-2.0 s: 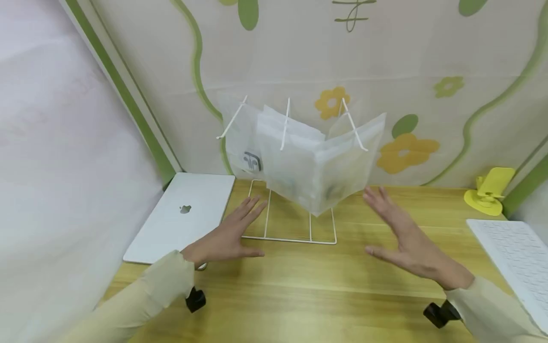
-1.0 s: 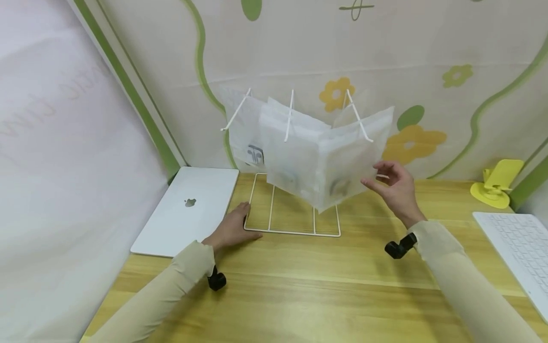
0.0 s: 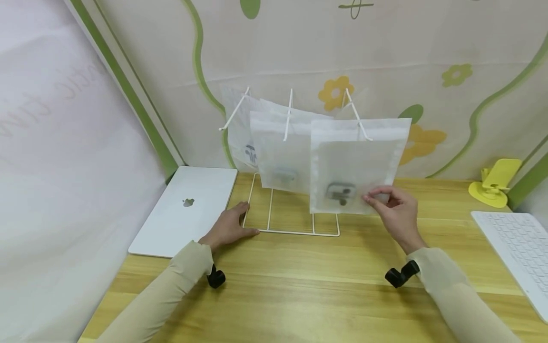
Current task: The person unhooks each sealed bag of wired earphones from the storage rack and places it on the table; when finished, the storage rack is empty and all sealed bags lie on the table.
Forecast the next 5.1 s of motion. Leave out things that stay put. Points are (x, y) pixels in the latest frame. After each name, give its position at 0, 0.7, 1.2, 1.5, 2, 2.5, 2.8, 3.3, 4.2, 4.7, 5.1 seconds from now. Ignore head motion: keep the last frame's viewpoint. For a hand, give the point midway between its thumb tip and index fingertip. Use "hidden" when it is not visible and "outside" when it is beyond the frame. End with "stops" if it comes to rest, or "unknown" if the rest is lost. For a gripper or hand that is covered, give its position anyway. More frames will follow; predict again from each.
frosted bag of black earphones: (356, 166) (362, 181) (367, 197) (366, 201) (303, 267) (277, 294) (270, 300) (266, 301) stops
right hand: (370, 197) (379, 220) (383, 239) (380, 247) (328, 304) (297, 322) (289, 327) (286, 332) (329, 234) (319, 195) (316, 195)

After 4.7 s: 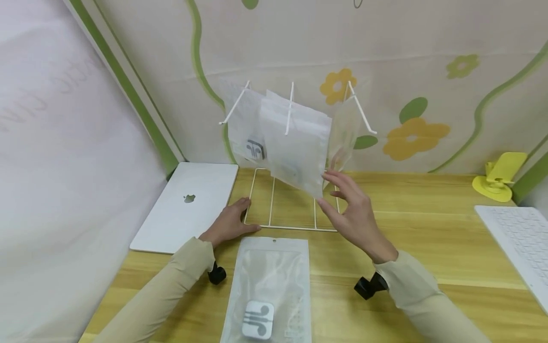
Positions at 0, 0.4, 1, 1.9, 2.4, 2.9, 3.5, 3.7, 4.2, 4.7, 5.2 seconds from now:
frosted bag of light blue earphones: (295, 148) (295, 148) (294, 147) (293, 158) (291, 175) (289, 182) (320, 208) (339, 226) (374, 264) (370, 295) (358, 306)
right hand: (322, 189) (318, 189) (305, 184) (303, 180) (302, 198) (302, 210) (335, 238) (354, 254) (389, 281) (387, 316) (372, 319)

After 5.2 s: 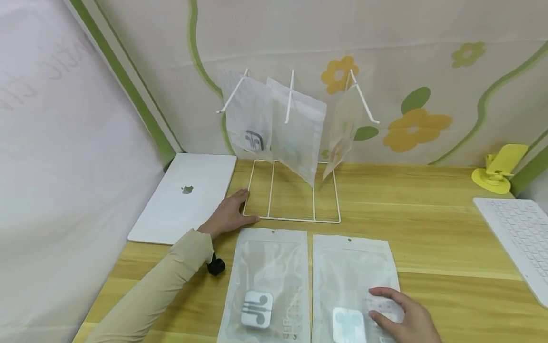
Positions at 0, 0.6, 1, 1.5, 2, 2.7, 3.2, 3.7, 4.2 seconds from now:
frosted bag of teal earphones: (296, 131) (296, 131) (296, 131) (296, 131) (296, 131) (296, 126) (295, 134) (299, 146) (292, 167)
right hand: (370, 308) (369, 314) (365, 288) (351, 223) (315, 173) (294, 149) (299, 146) (301, 157) (298, 180)

